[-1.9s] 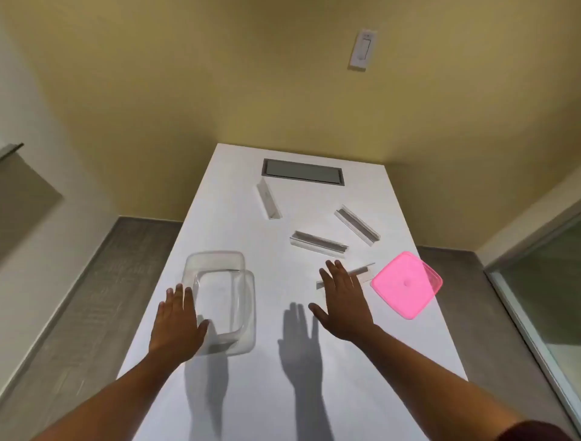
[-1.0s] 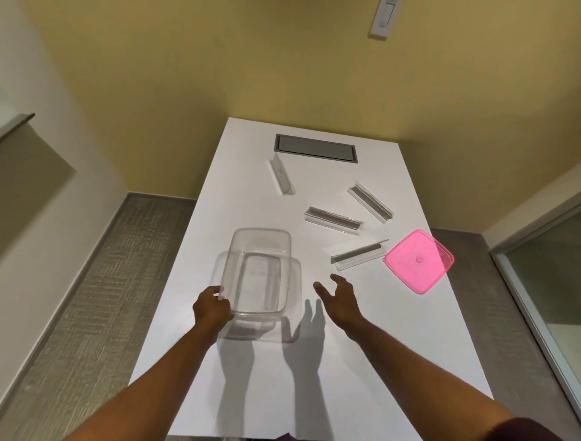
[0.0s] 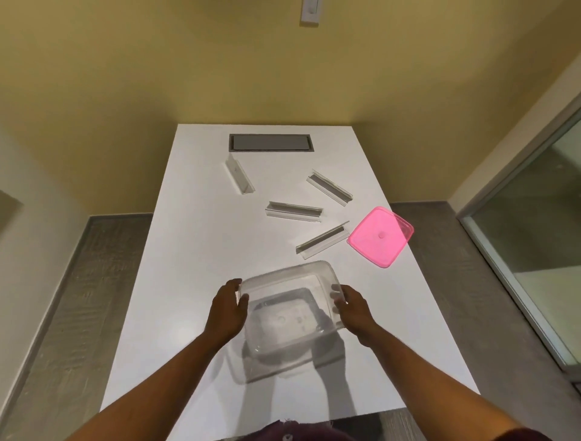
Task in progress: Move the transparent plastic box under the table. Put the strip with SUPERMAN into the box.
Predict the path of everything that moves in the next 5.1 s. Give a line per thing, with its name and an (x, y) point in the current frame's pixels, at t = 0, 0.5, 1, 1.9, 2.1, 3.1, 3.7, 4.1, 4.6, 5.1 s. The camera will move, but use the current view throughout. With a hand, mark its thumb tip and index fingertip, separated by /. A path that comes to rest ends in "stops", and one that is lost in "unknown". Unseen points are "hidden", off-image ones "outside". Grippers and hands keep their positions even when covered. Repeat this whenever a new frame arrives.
transparent plastic box: (290, 307) (298, 332) (297, 341) (295, 347) stops
strip labeled SUPERMAN: (323, 240) (323, 240) (323, 240) (323, 240) (323, 240) (318, 234) (309, 270) (300, 293) (298, 334) (299, 359)
left hand: (245, 294)/(239, 281) (253, 347)/(251, 332) (251, 354)/(249, 339) (268, 268)/(257, 264) (283, 251)/(282, 257) (293, 230)/(294, 234) (274, 267)/(279, 261) (260, 290)/(264, 283) (262, 333)/(263, 323) (264, 359)/(267, 351)
right hand: (340, 298)/(334, 290) (346, 329)/(340, 317) (342, 337)/(340, 328) (345, 259)/(348, 272) (343, 234)/(348, 236) (344, 216)/(343, 214) (338, 264)/(341, 250) (334, 288)/(336, 278) (331, 326)/(331, 311) (343, 364)/(339, 348)

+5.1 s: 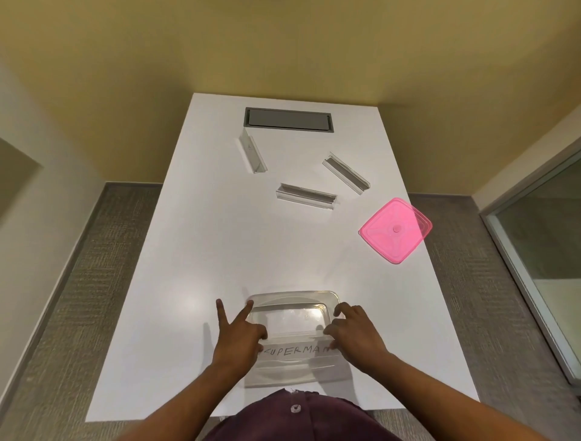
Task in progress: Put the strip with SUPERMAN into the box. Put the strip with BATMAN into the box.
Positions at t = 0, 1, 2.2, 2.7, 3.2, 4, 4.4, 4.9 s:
strip labeled SUPERMAN: (296, 348) (292, 360) stops
strip labeled BATMAN: (307, 195) (307, 195) (307, 195) (307, 195) (307, 195) (299, 211) (287, 223) (286, 256)
left hand: (260, 346)/(264, 337) (247, 353)/(256, 347) (250, 261)/(241, 254) (250, 262)/(239, 243) (250, 261)/(241, 242) (290, 224)/(283, 223) (297, 233)/(280, 230) (281, 276)/(272, 255)
right hand: (340, 359)/(337, 343) (325, 356)/(318, 340) (326, 234)/(328, 241) (336, 190)/(336, 204) (336, 195)/(337, 192) (319, 236)/(318, 230) (312, 254)/(316, 244) (315, 264)/(318, 240)

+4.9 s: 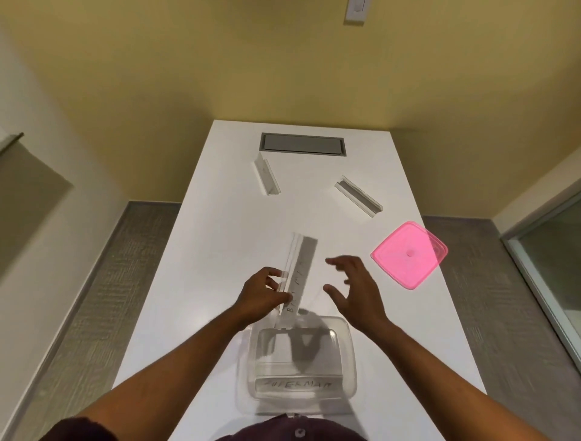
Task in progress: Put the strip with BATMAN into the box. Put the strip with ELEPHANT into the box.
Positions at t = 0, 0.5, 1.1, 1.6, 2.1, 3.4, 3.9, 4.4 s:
strip labeled BATMAN: (297, 277) (305, 328) (303, 370) (302, 381) (302, 381) hidden hidden hidden
left hand: (291, 298)/(283, 277) (295, 337)/(299, 310) (283, 370)/(289, 349) (278, 379)/(283, 361) (271, 380)/(279, 367) (276, 255)/(269, 238) stops
right hand: (326, 287)/(328, 263) (327, 327)/(322, 310) (322, 368)/(319, 347) (321, 380)/(317, 359) (328, 375)/(318, 361) (354, 209)/(353, 211) (368, 200)/(369, 203) (363, 202)/(367, 207)

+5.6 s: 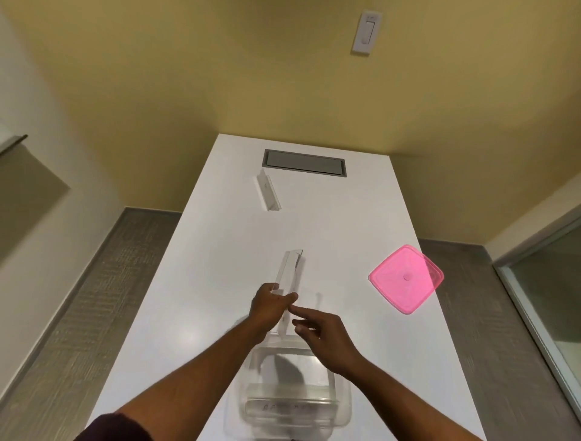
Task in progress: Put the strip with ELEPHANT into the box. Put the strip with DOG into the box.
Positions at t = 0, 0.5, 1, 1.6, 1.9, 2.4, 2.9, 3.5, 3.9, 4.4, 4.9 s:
strip labeled ELEPHANT: (289, 286) (288, 342) (302, 360) (296, 373) (294, 372) (293, 372) (292, 371) (292, 376) stops
left hand: (297, 294)/(280, 286) (293, 335)/(296, 327) (282, 363)/(285, 339) (269, 372)/(278, 356) (253, 368)/(270, 359) (253, 366)/(270, 351) (250, 368)/(264, 363) (277, 311)/(277, 313) (248, 279)/(249, 277) (250, 268)/(242, 252) (249, 270)/(242, 252)
right hand: (299, 325)/(291, 306) (311, 338)/(302, 308) (321, 365)/(320, 345) (325, 369)/(311, 360) (315, 370)/(307, 356) (316, 368)/(314, 361) (319, 367)/(316, 361) (317, 312)/(323, 320) (312, 260)/(310, 264) (284, 212)/(283, 214) (280, 203)/(276, 202)

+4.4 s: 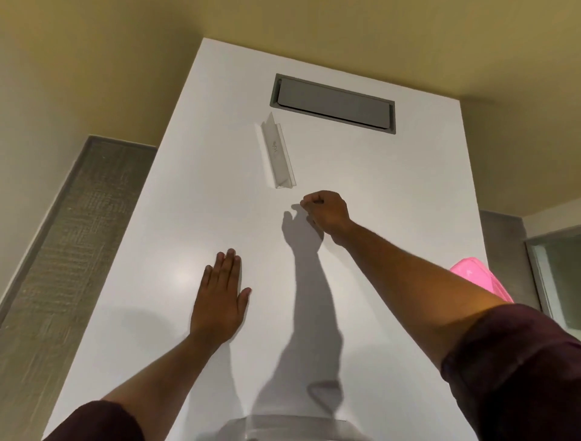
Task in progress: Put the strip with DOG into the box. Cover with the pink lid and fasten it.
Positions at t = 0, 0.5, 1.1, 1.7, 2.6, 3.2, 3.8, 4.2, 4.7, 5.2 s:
strip labeled DOG: (278, 152) (278, 150) (278, 152) (297, 238) (316, 414) outside outside stops
left hand: (246, 288)/(235, 259) (245, 289)/(235, 259) (245, 289)/(235, 259) (288, 276)/(282, 269) outside/(283, 411) outside outside outside outside/(317, 429) (378, 358)/(380, 348)
right hand: (303, 204)/(302, 208) (297, 183)/(291, 183) (303, 182)/(294, 186) (324, 295)/(317, 294) outside/(364, 394) outside outside outside outside (488, 379)/(485, 368)

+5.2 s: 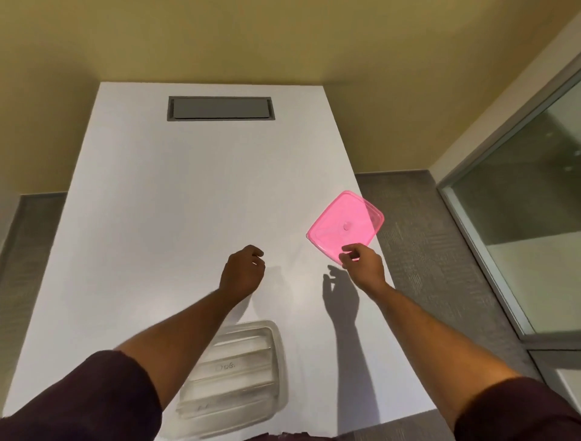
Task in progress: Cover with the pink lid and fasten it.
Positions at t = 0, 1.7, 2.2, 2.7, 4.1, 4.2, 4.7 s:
pink plastic lid: (346, 227) (303, 227) (229, 258) (157, 324) (208, 352) (215, 365) (225, 384)
left hand: (257, 260)/(262, 256) (248, 237)/(254, 239) (230, 288)/(251, 294) (169, 316)/(195, 325) (145, 349)/(134, 355) (156, 363)/(146, 356) (172, 376)/(157, 352)
right hand: (342, 256)/(344, 251) (352, 219)/(353, 208) (269, 261)/(266, 248) (201, 312)/(198, 296) (249, 324)/(258, 322) (254, 336)/(265, 327) (265, 355)/(280, 337)

